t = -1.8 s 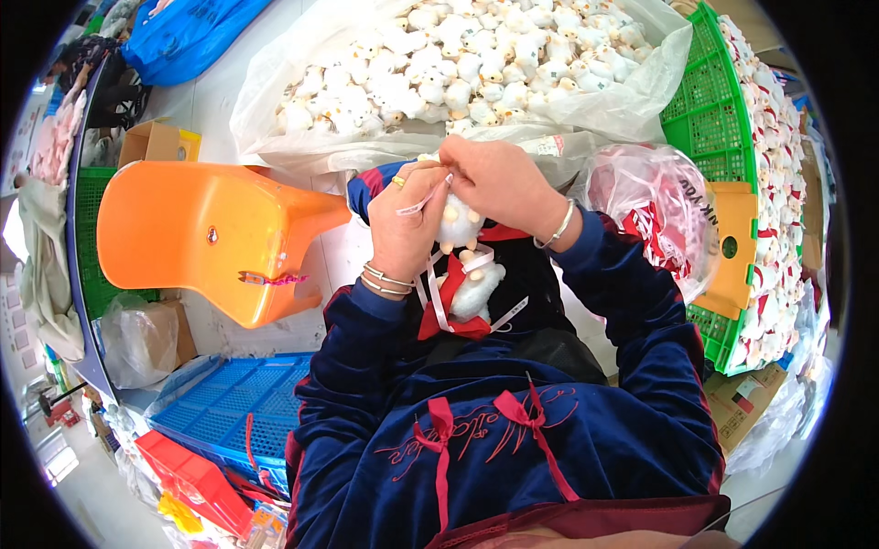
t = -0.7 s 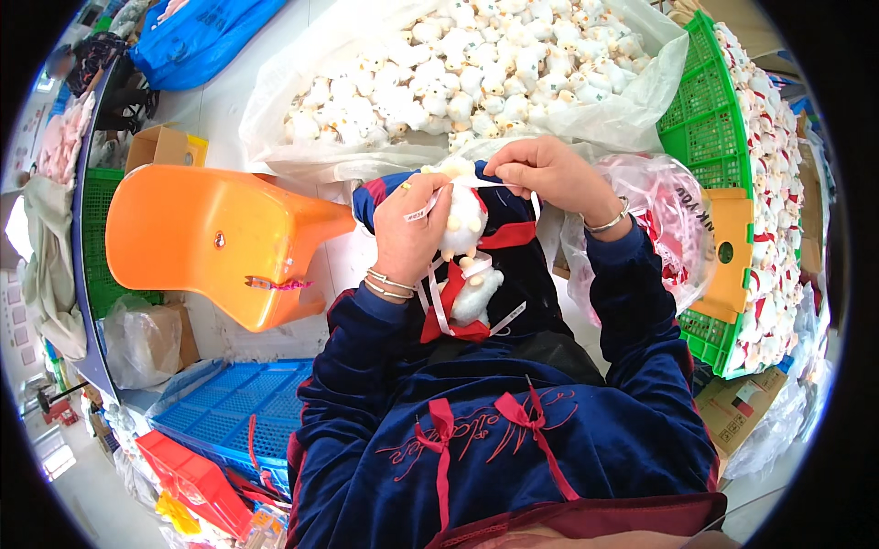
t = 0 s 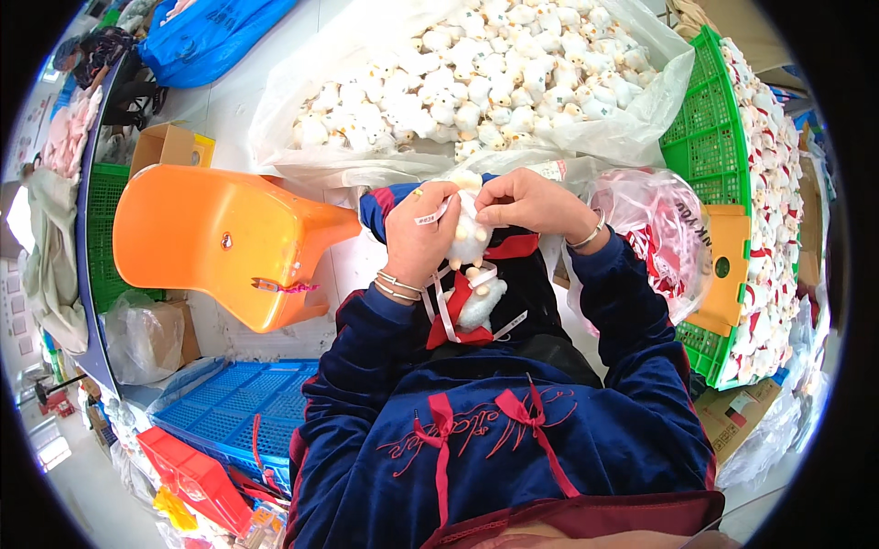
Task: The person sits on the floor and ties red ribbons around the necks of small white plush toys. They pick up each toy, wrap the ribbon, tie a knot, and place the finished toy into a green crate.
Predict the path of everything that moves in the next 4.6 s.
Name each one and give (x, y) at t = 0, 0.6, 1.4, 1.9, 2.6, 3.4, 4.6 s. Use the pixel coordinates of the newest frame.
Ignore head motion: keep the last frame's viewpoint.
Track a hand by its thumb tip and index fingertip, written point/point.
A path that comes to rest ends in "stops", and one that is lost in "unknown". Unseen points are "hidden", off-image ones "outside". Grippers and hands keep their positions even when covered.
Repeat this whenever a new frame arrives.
small white plush toy: (468, 226) (480, 232) (480, 228) (474, 235) (477, 243) (473, 231) (479, 232)
pink ribbon with red cape: (461, 202) (477, 205) (483, 192) (469, 212) (478, 233) (478, 209) (486, 201)
left hand: (457, 201)/(455, 194) (479, 203)/(475, 198) (477, 207)/(474, 201) (470, 212)/(473, 204) (479, 217)/(479, 223) (472, 216)/(474, 213) (480, 212)/(482, 210)
right hand: (481, 214)/(485, 216) (483, 196)/(478, 190) (499, 164)/(509, 188) (478, 212)/(485, 202) (485, 211)/(483, 203) (492, 204)/(491, 204) (499, 186)/(500, 189)

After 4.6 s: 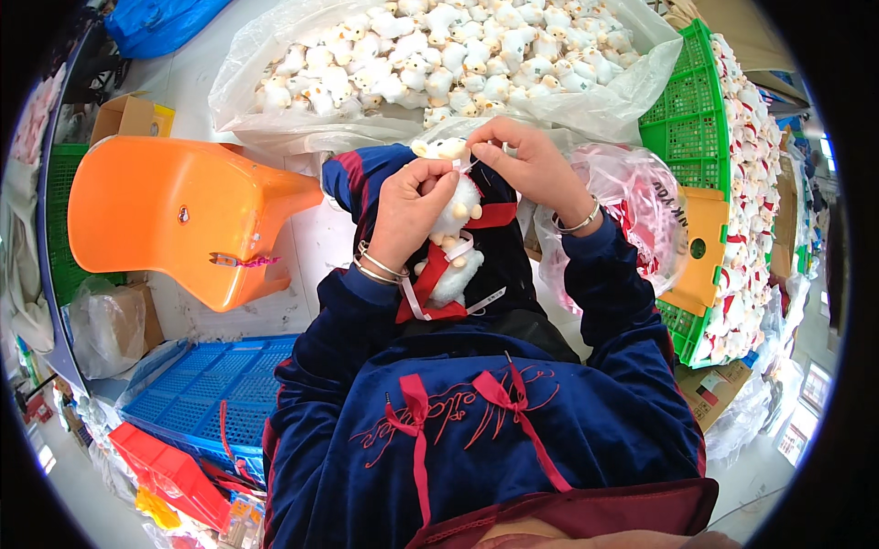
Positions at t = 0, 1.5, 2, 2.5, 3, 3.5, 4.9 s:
pink ribbon with red cape: (460, 165) (458, 168) (465, 169) (454, 176) (458, 175) (457, 187) hidden
left hand: (453, 177)/(455, 175) (456, 178)/(457, 171) (453, 188)/(450, 183) (448, 196)/(444, 195) (442, 192)/(435, 194) (447, 188)/(443, 184) (459, 183)/(454, 178)
right hand: (476, 149)/(476, 153) (459, 165)/(463, 166) (484, 151)/(477, 168) (456, 148)/(464, 153) (461, 184)/(463, 180) (461, 201)/(468, 195) (461, 163)/(468, 164)

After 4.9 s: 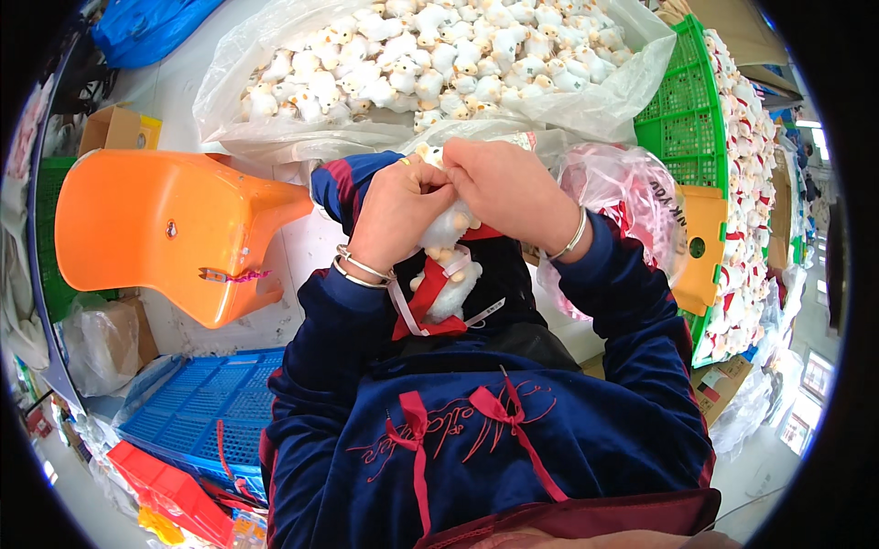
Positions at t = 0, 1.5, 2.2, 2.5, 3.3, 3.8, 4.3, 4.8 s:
right hand: (457, 169)/(465, 171) (455, 169)/(464, 166) (467, 186)/(463, 184) (460, 185)/(460, 179) (460, 190)/(463, 183) (456, 196)/(458, 187) (460, 197)/(460, 189) (463, 195)/(466, 185)

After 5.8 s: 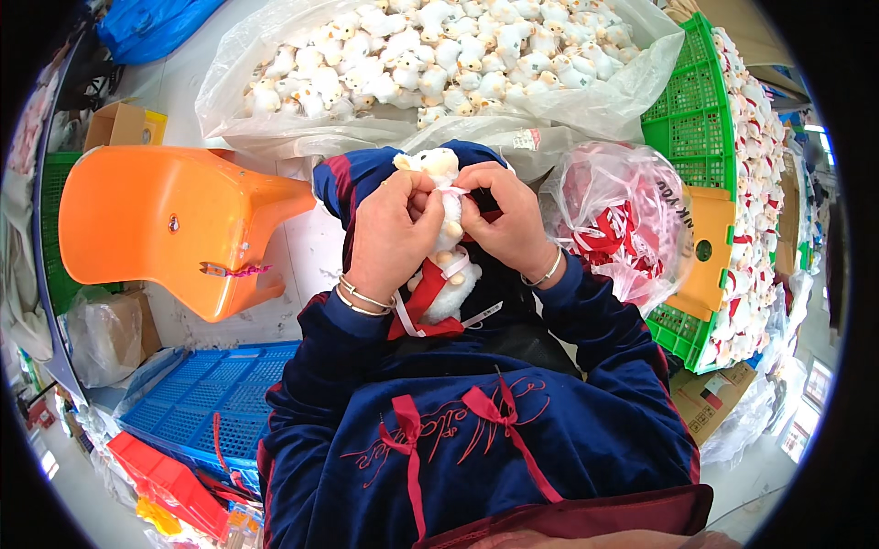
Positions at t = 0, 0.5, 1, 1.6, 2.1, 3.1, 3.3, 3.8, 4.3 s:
right hand: (464, 201)/(467, 191) (462, 202)/(465, 192) (460, 203)/(466, 194) (461, 201)/(464, 192) (471, 198)/(473, 203) (474, 223)/(481, 218) (484, 238)/(493, 229) (460, 183)/(464, 198) (464, 186)/(466, 193)

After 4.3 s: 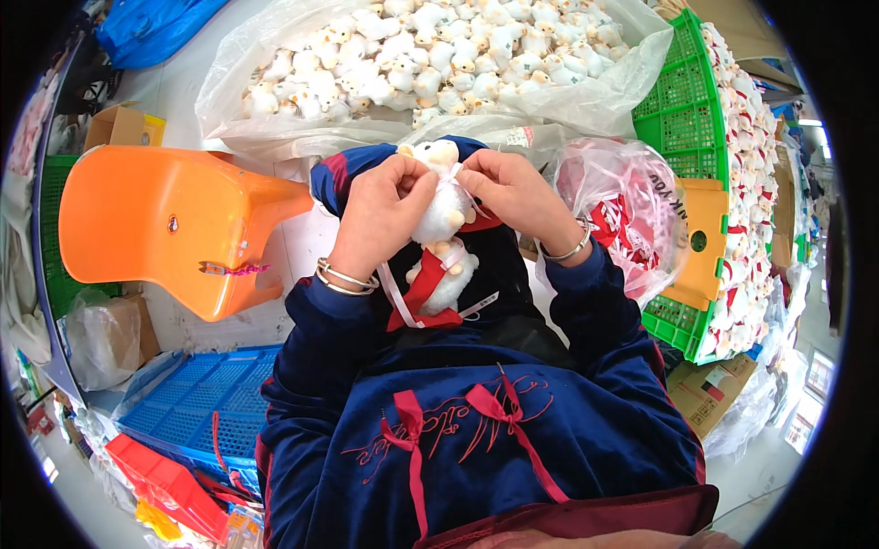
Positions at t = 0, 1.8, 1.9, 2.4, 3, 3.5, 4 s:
right hand: (459, 178)/(462, 186) (441, 170)/(445, 181) (441, 171)/(446, 183) (455, 171)/(457, 186) (453, 175)/(453, 190) (453, 187)/(454, 192) (452, 183)/(450, 186)

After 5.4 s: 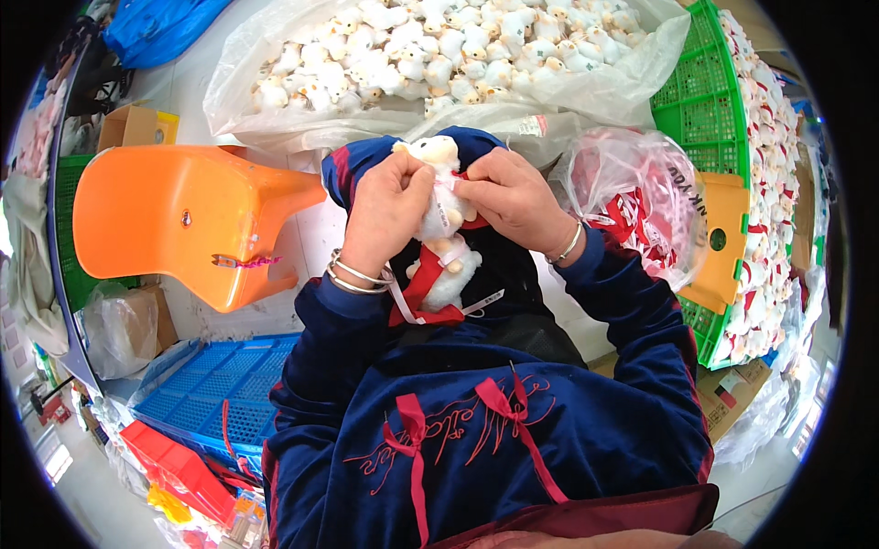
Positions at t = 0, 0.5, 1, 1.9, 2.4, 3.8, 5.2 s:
pink ribbon with red cape: (445, 180) (444, 175) (440, 180) (448, 180) (453, 191) (440, 198) (437, 198)
left hand: (428, 171)/(427, 184) (430, 173)/(427, 186) (446, 189)/(428, 189) (441, 178)/(424, 188) (445, 198)/(424, 196) (440, 212)/(429, 213) (422, 205)/(423, 217)
right hand: (466, 199)/(459, 191) (481, 149)/(483, 177) (456, 179)/(463, 185) (457, 193)/(460, 187) (488, 172)/(491, 191) (453, 186)/(458, 196) (450, 185)/(458, 195)

